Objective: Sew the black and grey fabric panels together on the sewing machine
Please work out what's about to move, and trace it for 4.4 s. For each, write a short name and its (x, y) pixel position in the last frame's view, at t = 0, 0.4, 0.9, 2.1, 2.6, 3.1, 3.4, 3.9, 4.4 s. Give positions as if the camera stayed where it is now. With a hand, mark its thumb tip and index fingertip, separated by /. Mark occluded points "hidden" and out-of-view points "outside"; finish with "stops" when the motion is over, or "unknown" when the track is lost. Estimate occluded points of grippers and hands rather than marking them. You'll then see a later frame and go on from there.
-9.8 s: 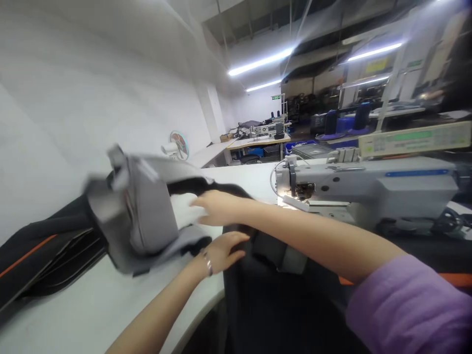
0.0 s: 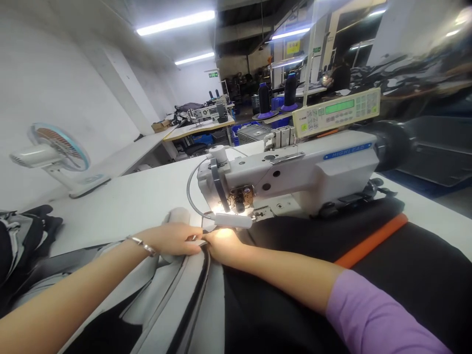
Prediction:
grey fabric panel: (173, 293) (169, 305) (207, 291) (220, 293) (220, 287) (219, 290) (220, 292) (226, 286) (228, 286)
black fabric panel with orange stripe: (324, 270) (320, 278) (326, 282) (328, 285) (326, 283) (324, 281) (323, 280) (320, 270) (321, 270)
left hand: (196, 246)/(191, 246) (191, 231)/(190, 236) (217, 223)/(213, 226) unknown
right hand: (207, 246)/(201, 242) (201, 260)/(197, 258) (237, 244)/(232, 243) (243, 255)/(233, 257) (239, 256)/(232, 256) (241, 256)/(239, 253) (240, 257)/(238, 253) (238, 247)/(233, 243) unknown

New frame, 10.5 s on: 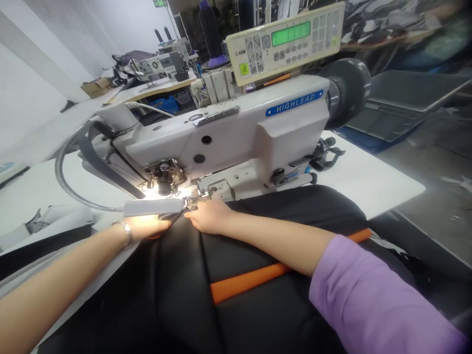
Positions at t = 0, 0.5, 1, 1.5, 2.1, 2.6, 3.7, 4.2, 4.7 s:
grey fabric panel: (63, 264) (62, 265) (51, 277) (52, 274) (57, 255) (58, 255) (69, 281) (76, 269) (103, 256)
black fabric panel with orange stripe: (220, 288) (221, 289) (220, 287) (220, 287) (219, 288) (219, 289) (218, 282) (217, 279) (228, 269)

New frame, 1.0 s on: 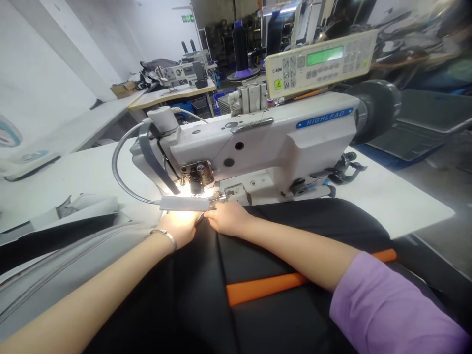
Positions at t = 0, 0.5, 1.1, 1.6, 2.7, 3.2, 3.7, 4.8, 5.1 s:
grey fabric panel: (85, 261) (86, 258) (94, 241) (94, 240) (99, 267) (105, 256) (129, 246) (79, 253) (94, 251)
black fabric panel with orange stripe: (233, 292) (233, 292) (232, 293) (232, 294) (231, 286) (230, 283) (241, 274) (178, 308) (183, 302)
left hand: (190, 223)/(200, 212) (190, 222)/(200, 210) (192, 216)/(192, 212) (189, 216)/(189, 211) (195, 222)/(201, 215) (196, 219)/(203, 213) (199, 223)/(208, 215) (187, 244)/(187, 223) (192, 223)/(191, 218)
right hand: (210, 219)/(207, 219) (209, 219)/(205, 218) (209, 222)/(206, 220) (209, 219)/(205, 219) (211, 214)/(211, 215) (210, 213)/(210, 214) (210, 217)/(212, 215) (203, 229)/(208, 221) (204, 229)/(208, 222)

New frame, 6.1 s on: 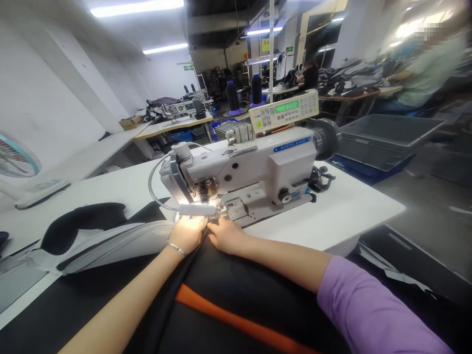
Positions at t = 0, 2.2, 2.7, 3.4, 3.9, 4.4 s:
grey fabric panel: (114, 246) hidden hidden (125, 257) (130, 250) (137, 242)
black fabric panel with orange stripe: (188, 295) hidden hidden (147, 305) (152, 298) (153, 294)

